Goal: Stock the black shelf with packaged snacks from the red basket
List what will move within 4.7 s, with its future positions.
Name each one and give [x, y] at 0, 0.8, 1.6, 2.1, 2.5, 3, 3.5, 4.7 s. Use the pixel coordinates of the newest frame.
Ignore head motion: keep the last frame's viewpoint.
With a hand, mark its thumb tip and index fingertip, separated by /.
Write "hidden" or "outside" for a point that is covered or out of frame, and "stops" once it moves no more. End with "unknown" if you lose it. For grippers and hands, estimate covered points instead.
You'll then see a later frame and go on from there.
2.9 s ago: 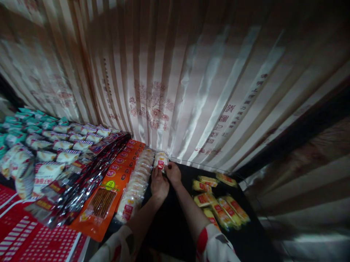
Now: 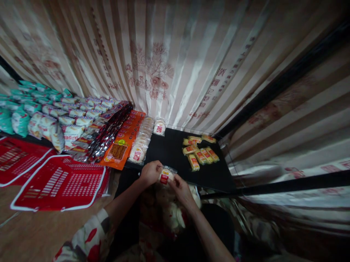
round white cake packet with red label: [166, 177] [160, 140] [160, 130] stops
left hand: [159, 168]/[162, 167] [160, 151]/[162, 143] [161, 141]/[161, 136] [161, 142]/[162, 137] [165, 160]/[168, 158] [179, 205]/[182, 194] [170, 201]/[176, 191] [162, 178]/[160, 176]
right hand: [169, 179]/[167, 179] [164, 143]/[163, 141] [164, 134]/[165, 131] [166, 138]/[167, 134] [170, 157]/[166, 153] [187, 193]/[189, 186] [180, 194]/[176, 187] [174, 179]/[173, 176]

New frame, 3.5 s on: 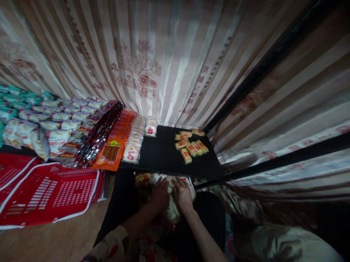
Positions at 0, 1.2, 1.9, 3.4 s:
round white cake packet with red label: hidden [162, 174] [156, 146] [152, 133]
left hand: [167, 195]/[171, 185] [157, 174]/[155, 173] [156, 158]/[154, 149] [154, 144]/[154, 138]
right hand: [175, 188]/[172, 182] [169, 173]/[168, 171] [160, 147]/[160, 148] [157, 136]/[157, 134]

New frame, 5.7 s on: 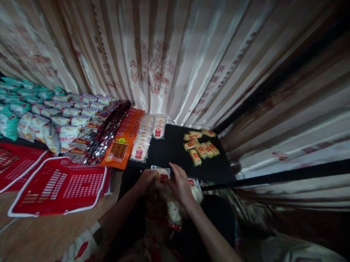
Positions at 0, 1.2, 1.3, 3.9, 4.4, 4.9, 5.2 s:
round white cake packet with red label: [162, 175] [162, 143] [163, 142] [159, 136] stops
round white cake packet with red label: hidden hidden hidden hidden [166, 187] [167, 173] [165, 164]
left hand: [159, 174]/[158, 179] [165, 154]/[159, 146] [166, 153]/[161, 145] [169, 200]/[170, 198] [164, 175]/[167, 182] [164, 169]/[162, 169] [161, 161]/[161, 159]
right hand: [167, 178]/[168, 164] [165, 146]/[167, 143] [166, 144]/[167, 141] [170, 192]/[168, 186] [171, 183]/[170, 182] [172, 175]/[172, 175] [169, 170]/[169, 171]

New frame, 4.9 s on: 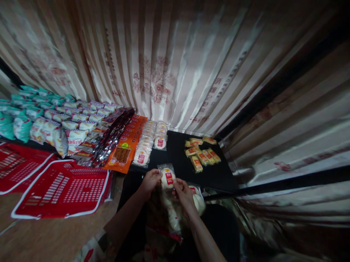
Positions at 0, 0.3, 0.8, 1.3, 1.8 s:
round white cake packet with red label: [168, 178] [166, 169] [164, 157] [160, 147] [160, 147]
left hand: [165, 174]/[163, 174] [162, 166]/[162, 165] [162, 166]/[161, 156] [161, 161]/[161, 153] [160, 161]/[162, 154]
right hand: [173, 180]/[173, 181] [170, 175]/[170, 176] [167, 161]/[168, 162] [164, 151]/[165, 152] [164, 153]/[165, 152]

